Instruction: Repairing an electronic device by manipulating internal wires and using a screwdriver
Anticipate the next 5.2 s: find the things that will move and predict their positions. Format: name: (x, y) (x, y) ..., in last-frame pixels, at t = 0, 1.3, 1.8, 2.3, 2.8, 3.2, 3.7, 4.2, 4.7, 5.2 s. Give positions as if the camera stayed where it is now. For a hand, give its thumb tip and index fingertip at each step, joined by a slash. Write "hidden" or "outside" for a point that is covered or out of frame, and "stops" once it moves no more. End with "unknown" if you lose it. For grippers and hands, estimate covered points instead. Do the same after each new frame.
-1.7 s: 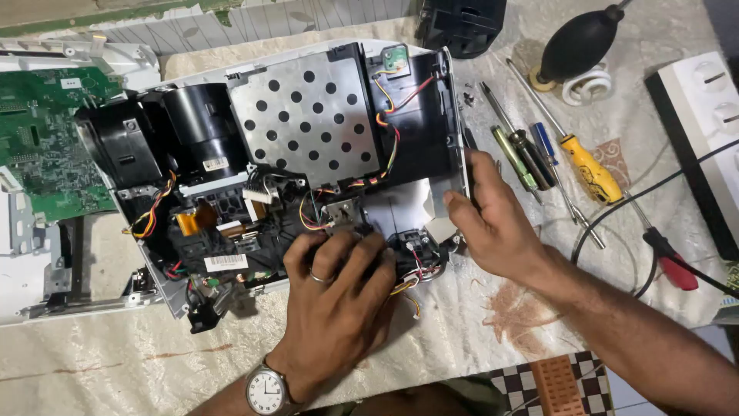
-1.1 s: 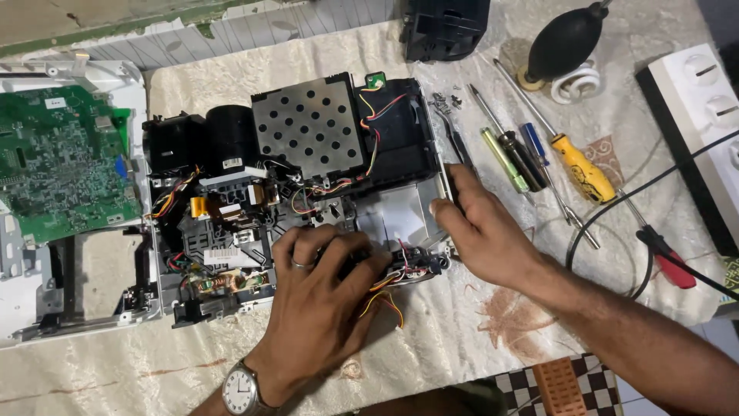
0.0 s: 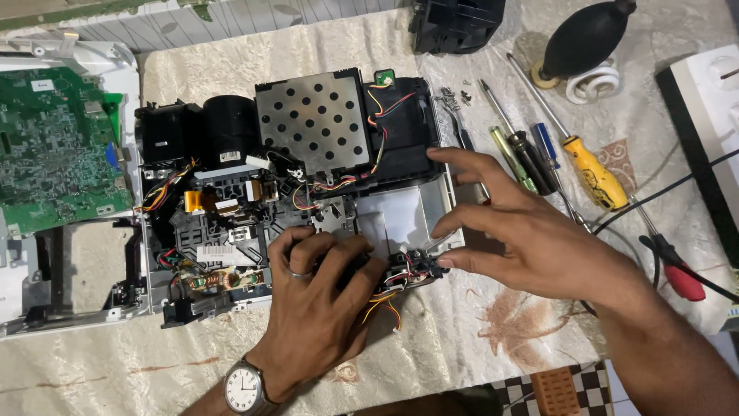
opened projector chassis: (294, 196) (298, 202) (278, 210) (278, 220) (275, 231) (273, 236) (266, 237) (265, 242) (283, 230) (280, 212)
small black speaker with coloured wires: (410, 269) (410, 263) (411, 245) (413, 241) (411, 228) (404, 233) (403, 241) (403, 251) (417, 265) (407, 262)
left hand: (398, 302)/(378, 257) (367, 272)/(374, 252) (370, 286)/(358, 238) (364, 286)/(364, 295) (379, 307)/(385, 287) (388, 310)/(383, 285) (376, 330)/(369, 320) (410, 319)/(397, 272) (392, 273)/(422, 262) (391, 281)/(404, 241)
right hand: (447, 267)/(438, 245) (441, 266)/(427, 233) (446, 242)/(441, 231) (450, 223)/(444, 207) (451, 211)/(442, 193) (445, 224)/(439, 207) (442, 224)/(440, 210) (433, 243)/(437, 228) (437, 266)/(438, 243) (428, 269)/(418, 242)

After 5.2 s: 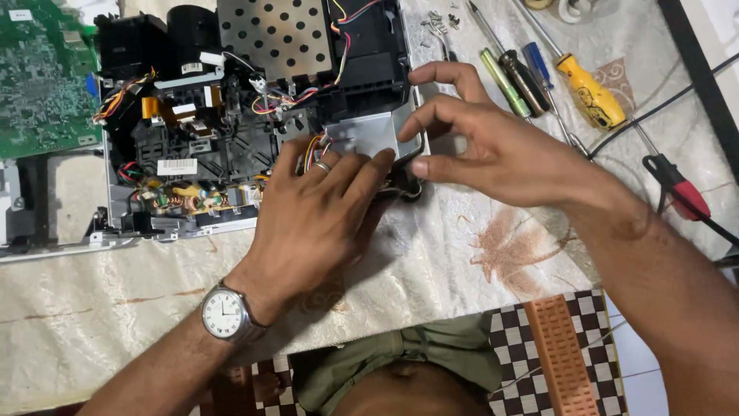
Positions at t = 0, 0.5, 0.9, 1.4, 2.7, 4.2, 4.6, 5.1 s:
left hand: (376, 195)/(388, 146) (359, 192)/(380, 155) (390, 184)/(394, 147) (371, 197)/(394, 153) (374, 182)/(388, 165) (386, 181)/(389, 178) (370, 194)/(387, 167) (372, 191)/(393, 172)
right hand: (413, 171)/(403, 149) (411, 163)/(402, 154) (411, 167)/(404, 157) (407, 171)/(405, 154) (414, 178)/(406, 167) (415, 177)/(411, 170) (413, 185)/(408, 174) (422, 190)/(407, 172)

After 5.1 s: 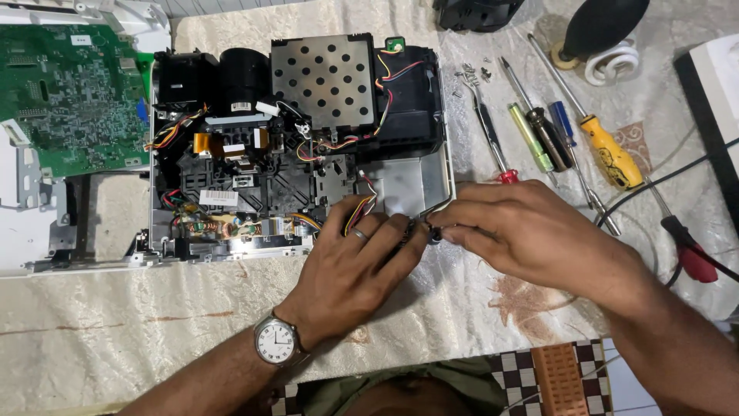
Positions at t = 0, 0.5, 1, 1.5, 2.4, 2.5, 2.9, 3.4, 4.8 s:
left hand: (402, 242)/(424, 227) (407, 247)/(426, 217) (406, 247)/(426, 214) (405, 255)/(427, 215) (405, 249)/(415, 236) (403, 249)/(413, 235) (404, 249)/(418, 235) (407, 249)/(416, 233) (311, 254)/(302, 246)
right hand: (447, 239)/(432, 220) (435, 232)/(433, 220) (437, 231)/(435, 219) (440, 233)/(431, 219) (444, 230)/(430, 221) (444, 227)/(429, 221) (431, 231)/(430, 222) (434, 232)/(438, 229) (441, 236)/(433, 225)

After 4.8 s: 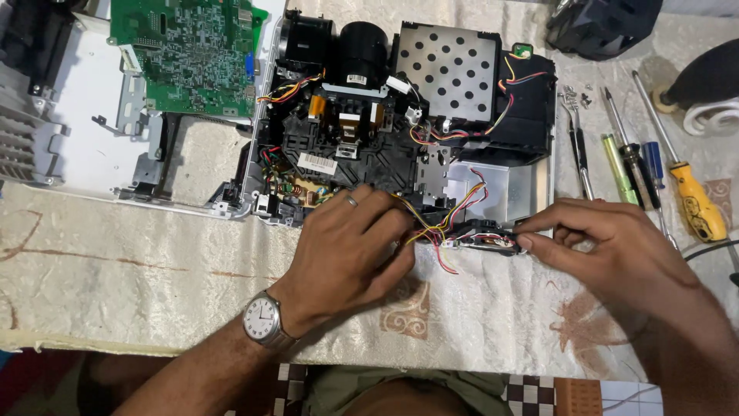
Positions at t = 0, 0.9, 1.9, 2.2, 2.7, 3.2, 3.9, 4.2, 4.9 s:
small black speaker with coloured wires: (483, 239) (481, 235) (483, 234) (485, 236) (489, 230) (490, 232) (484, 236) (507, 239) (503, 231)
left hand: (415, 239)/(405, 229) (421, 225)/(434, 183) (424, 217)/(434, 187) (428, 225)/(430, 196) (423, 218)/(453, 184) (395, 248)/(437, 188) (450, 248)/(459, 192) (481, 246)/(461, 194) (498, 237)/(458, 211)
right hand: (524, 249)/(515, 236) (483, 256)/(491, 221) (483, 258)/(498, 238) (485, 260)/(497, 240) (489, 259)/(501, 218) (493, 254)/(503, 215) (500, 274)/(495, 224) (517, 283)/(505, 221) (520, 260)/(517, 228)

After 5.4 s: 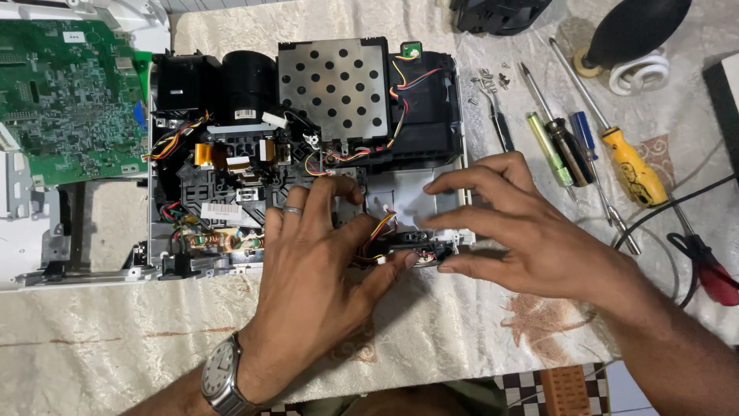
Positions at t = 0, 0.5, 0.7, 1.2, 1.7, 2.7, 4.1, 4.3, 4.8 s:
left hand: (411, 256)/(384, 231) (412, 259)/(386, 227) (408, 257)/(384, 228) (408, 258)/(382, 231) (411, 261)/(395, 232) (432, 262)/(413, 245) (433, 263)/(406, 247) stops
right hand: (445, 275)/(425, 226) (447, 278)/(428, 194) (458, 257)/(423, 208) (446, 245)/(422, 209) (445, 245)/(424, 215) (455, 245)/(428, 223) (453, 255)/(459, 234) (454, 250)/(456, 238) (454, 249)/(454, 239)

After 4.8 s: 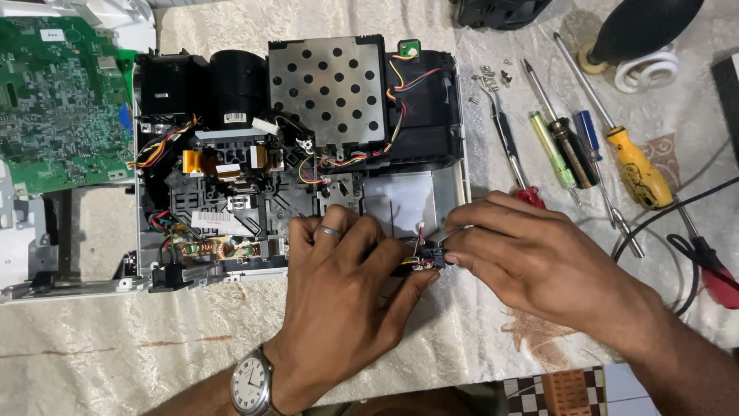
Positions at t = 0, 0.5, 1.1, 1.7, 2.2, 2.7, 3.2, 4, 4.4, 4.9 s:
small black speaker with coloured wires: (419, 255) (418, 256) (419, 254) (410, 261) (398, 262) (402, 259) (395, 264) (400, 260) stops
left hand: (432, 272)/(401, 258) (433, 271)/(405, 261) (434, 268)/(409, 256) (429, 284)/(406, 251) (365, 297)/(363, 268) (351, 306)/(332, 244) (341, 269)/(330, 250) (351, 298)/(340, 238) (385, 295)/(363, 211) (364, 279)/(361, 227)
right hand: (452, 258)/(452, 248) (451, 262)/(454, 245) (448, 255)/(456, 245) (445, 272)/(433, 247) (444, 277)/(436, 251) (441, 280)/(437, 254) (440, 281)/(438, 257) (441, 287)/(433, 255) (432, 275)/(435, 253) (427, 275)/(433, 247)

